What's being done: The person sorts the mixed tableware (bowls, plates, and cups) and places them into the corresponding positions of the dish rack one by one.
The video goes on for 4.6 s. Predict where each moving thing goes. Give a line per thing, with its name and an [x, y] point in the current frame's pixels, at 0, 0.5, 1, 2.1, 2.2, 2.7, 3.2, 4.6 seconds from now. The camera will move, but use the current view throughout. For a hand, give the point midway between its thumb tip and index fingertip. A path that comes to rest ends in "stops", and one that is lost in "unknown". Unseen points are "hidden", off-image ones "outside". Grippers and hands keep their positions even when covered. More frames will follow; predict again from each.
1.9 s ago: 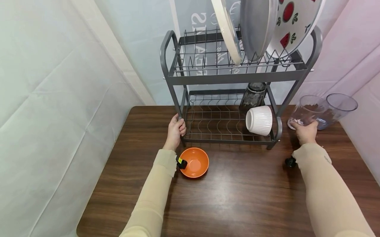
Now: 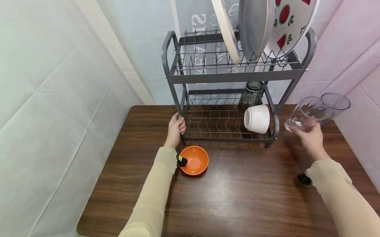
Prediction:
clear drinking glass: [304, 115] [309, 115] [306, 117] [262, 113] [258, 114] [242, 112] [229, 106] [228, 105]
right hand: [303, 124] [304, 134] [305, 126] [275, 124] [272, 124] [258, 119] [246, 108] [237, 94]

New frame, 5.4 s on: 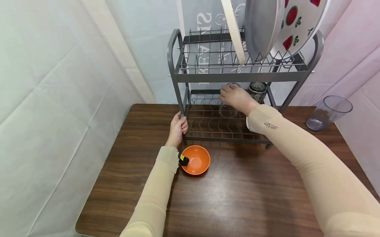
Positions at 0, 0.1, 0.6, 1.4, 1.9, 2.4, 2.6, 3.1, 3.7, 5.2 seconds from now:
right hand: [231, 94] [231, 94] [231, 96] [227, 112] [256, 123] [291, 122] [308, 117] [349, 111] [358, 111] [340, 114]

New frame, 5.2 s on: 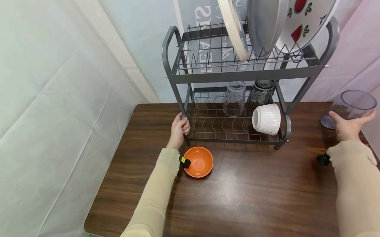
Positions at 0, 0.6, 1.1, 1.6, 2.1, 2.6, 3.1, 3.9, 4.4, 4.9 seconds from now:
blue translucent tumbler: [347, 109] [344, 108] [343, 108] [345, 110] [353, 106] [352, 104] [352, 108] [286, 125] [238, 121] [220, 110]
right hand: [359, 110] [351, 114] [350, 117] [351, 118] [348, 114] [349, 110] [348, 107] [284, 113] [248, 114] [237, 109]

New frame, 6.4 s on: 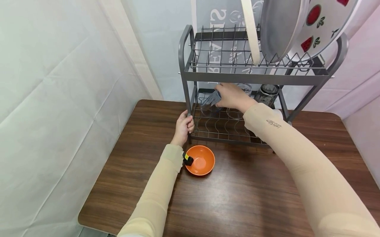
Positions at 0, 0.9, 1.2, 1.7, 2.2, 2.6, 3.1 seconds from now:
right hand: [219, 96] [208, 89] [206, 88] [204, 88] [218, 92] [264, 102] [323, 97]

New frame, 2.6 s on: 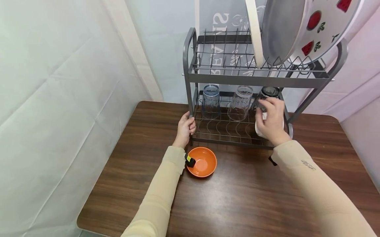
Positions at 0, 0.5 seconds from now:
right hand: [265, 104] [324, 100]

